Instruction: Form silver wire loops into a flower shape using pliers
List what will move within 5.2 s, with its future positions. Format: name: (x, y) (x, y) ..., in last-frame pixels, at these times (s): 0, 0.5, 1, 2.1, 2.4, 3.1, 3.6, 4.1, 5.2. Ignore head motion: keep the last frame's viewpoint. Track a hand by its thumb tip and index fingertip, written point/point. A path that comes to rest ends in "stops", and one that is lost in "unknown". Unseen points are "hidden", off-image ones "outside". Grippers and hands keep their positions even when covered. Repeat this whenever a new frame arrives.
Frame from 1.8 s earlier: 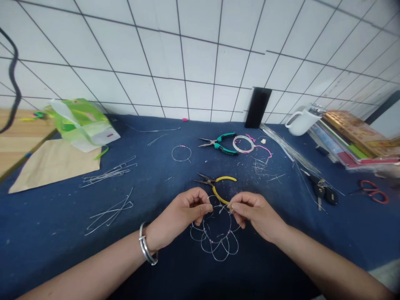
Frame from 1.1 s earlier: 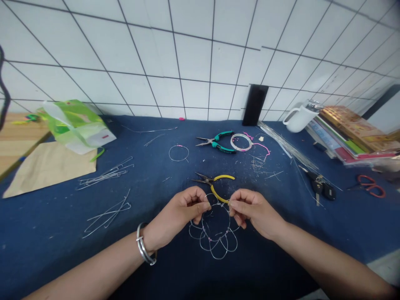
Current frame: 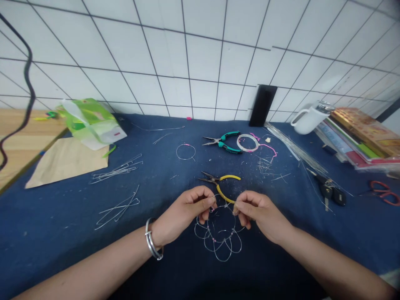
left hand: (216, 198)/(217, 205) (215, 200)/(217, 203) (215, 202)/(217, 203) (217, 204)/(219, 205) (218, 204)/(219, 206) (219, 208)/(219, 209) (216, 209)/(220, 207) (215, 211)/(221, 218) (217, 219)/(224, 220)
right hand: (238, 204)/(238, 210) (238, 205)/(238, 210) (239, 201)/(239, 209) (239, 208)/(241, 215) (240, 208)/(244, 216) (238, 214)/(245, 221) (241, 210)/(246, 218) (242, 207)/(245, 215) (240, 217)/(247, 224)

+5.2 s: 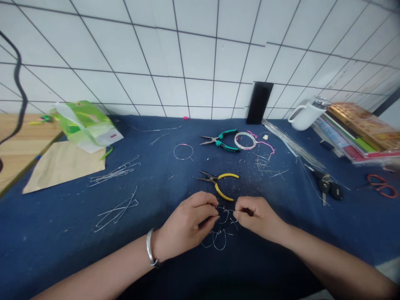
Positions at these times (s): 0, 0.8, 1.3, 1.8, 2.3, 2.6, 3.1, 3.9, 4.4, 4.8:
silver wire flower: (220, 225) (218, 227) (218, 225) (217, 227) (217, 231) (216, 232) (215, 233) (214, 234) (216, 237) (216, 230)
left hand: (215, 217)/(222, 218) (217, 220)/(224, 218) (215, 214)/(223, 213) (214, 213)/(223, 206) (217, 213)/(223, 216) (216, 216)/(223, 219) (216, 220)/(222, 224) (217, 219)/(222, 224) (219, 226)/(224, 227) (214, 218)/(225, 219)
right hand: (238, 214)/(245, 221) (238, 218)/(244, 224) (236, 210)/(240, 215) (233, 210)/(231, 212) (229, 214)/(230, 218) (231, 215)/(233, 222) (234, 216)/(235, 223) (234, 218)/(233, 226) (232, 222)/(235, 225) (233, 217)/(236, 221)

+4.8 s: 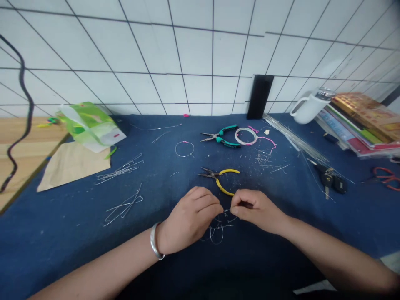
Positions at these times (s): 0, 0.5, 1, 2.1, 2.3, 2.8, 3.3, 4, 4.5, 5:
silver wire flower: (217, 223) (212, 229) (212, 229) (212, 236) (212, 236) (214, 234) (213, 234) stops
left hand: (215, 211)/(226, 212) (216, 217)/(225, 221) (217, 222)/(226, 222) (215, 218)/(227, 225) (216, 219)/(228, 227) (215, 218)/(224, 220) (216, 218)/(231, 220) (216, 221)/(223, 228) (216, 225)/(227, 232) (218, 229)/(226, 228)
right hand: (234, 210)/(236, 214) (228, 220)/(229, 221) (230, 220)/(231, 218) (228, 228)/(230, 228) (229, 232)/(231, 230) (232, 228)/(234, 228) (231, 229)/(233, 228) (230, 227)/(230, 227) (230, 233)/(232, 232) (229, 229)/(231, 228)

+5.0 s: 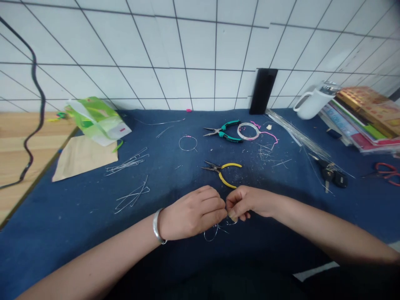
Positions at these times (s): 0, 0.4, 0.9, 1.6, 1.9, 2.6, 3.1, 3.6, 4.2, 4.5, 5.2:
silver wire flower: (215, 223) (218, 224) (219, 225) (219, 227) (220, 225) (213, 227) (214, 233) (214, 231) (215, 231) (215, 233) (216, 235)
left hand: (221, 216)/(228, 216) (220, 212)/(227, 213) (221, 212)/(227, 212) (222, 213)/(225, 213) (221, 212)/(222, 213) (219, 211)/(220, 214) (219, 211)/(220, 213) (216, 207)/(219, 211) (216, 209)/(220, 214) (215, 210)/(219, 216) (218, 214)/(221, 219)
right hand: (231, 217)/(233, 216) (235, 213)/(235, 211) (234, 212)/(235, 209) (234, 211)/(234, 210) (232, 209)/(233, 208) (225, 207)/(225, 209) (225, 209)/(224, 210) (227, 207)/(227, 210) (227, 212)/(227, 213) stops

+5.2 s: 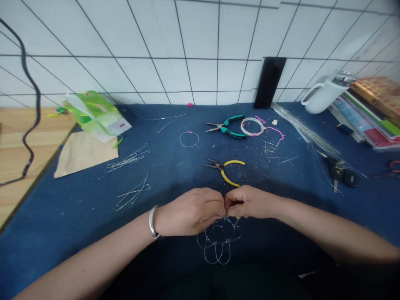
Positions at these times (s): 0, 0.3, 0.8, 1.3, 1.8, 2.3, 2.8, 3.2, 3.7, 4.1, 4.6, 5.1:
silver wire flower: (218, 236) (218, 235) (219, 237) (220, 236) (219, 220) (221, 217) (220, 221) (219, 218) (217, 215) (216, 218) (212, 216) (204, 205)
yellow-handled pliers: (224, 167) (224, 167) (224, 167) (224, 167) (224, 167) (224, 167) (224, 167) (224, 167) (224, 169) (232, 170) (241, 167) (243, 170)
left hand: (220, 215)/(224, 220) (219, 214)/(223, 218) (222, 216)/(225, 220) (222, 219)/(225, 223) (217, 208)/(224, 210) (220, 206)/(225, 202) (223, 207)/(226, 208) (222, 202)/(225, 206) (219, 201)/(224, 204) (220, 203)/(224, 207) (216, 200)/(220, 205) (207, 189)/(212, 193)
right hand: (230, 215)/(231, 215) (230, 213)/(230, 214) (231, 217)/(230, 218) (231, 217)/(232, 218) (234, 204)/(233, 208) (238, 205)/(233, 202) (235, 202)/(231, 202) (235, 203)/(230, 201) (233, 184)/(229, 163) (239, 187)/(234, 167) (247, 179)/(242, 165) (248, 177)/(242, 166)

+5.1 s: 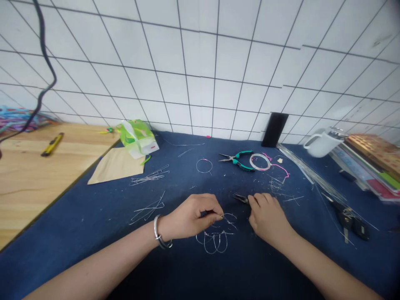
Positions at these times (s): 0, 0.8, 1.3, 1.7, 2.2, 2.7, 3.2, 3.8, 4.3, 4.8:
silver wire flower: (216, 231) (216, 231) (216, 231) (215, 231) (213, 234) (208, 247) (215, 234) (211, 239) (214, 239) (210, 256)
yellow-handled pliers: (250, 203) (242, 218) (242, 218) (242, 218) (243, 220) (239, 234) (244, 220) (242, 224) (244, 223) (244, 232)
left hand: (220, 215)/(224, 220) (221, 215)/(223, 219) (221, 215)/(223, 218) (221, 215)/(223, 219) (220, 219)/(221, 224) (217, 240)/(218, 244) (221, 221)/(222, 220) (221, 225)/(221, 229) (222, 225)/(221, 230) (221, 239)/(219, 244)
right hand: (254, 210)/(249, 198) (246, 224)/(241, 212) (245, 223)/(241, 212) (244, 224)/(240, 213) (245, 226)/(240, 214) (243, 237)/(237, 226) (246, 225)/(241, 214) (245, 228)/(240, 218) (246, 227)/(242, 217) (246, 234)/(242, 224)

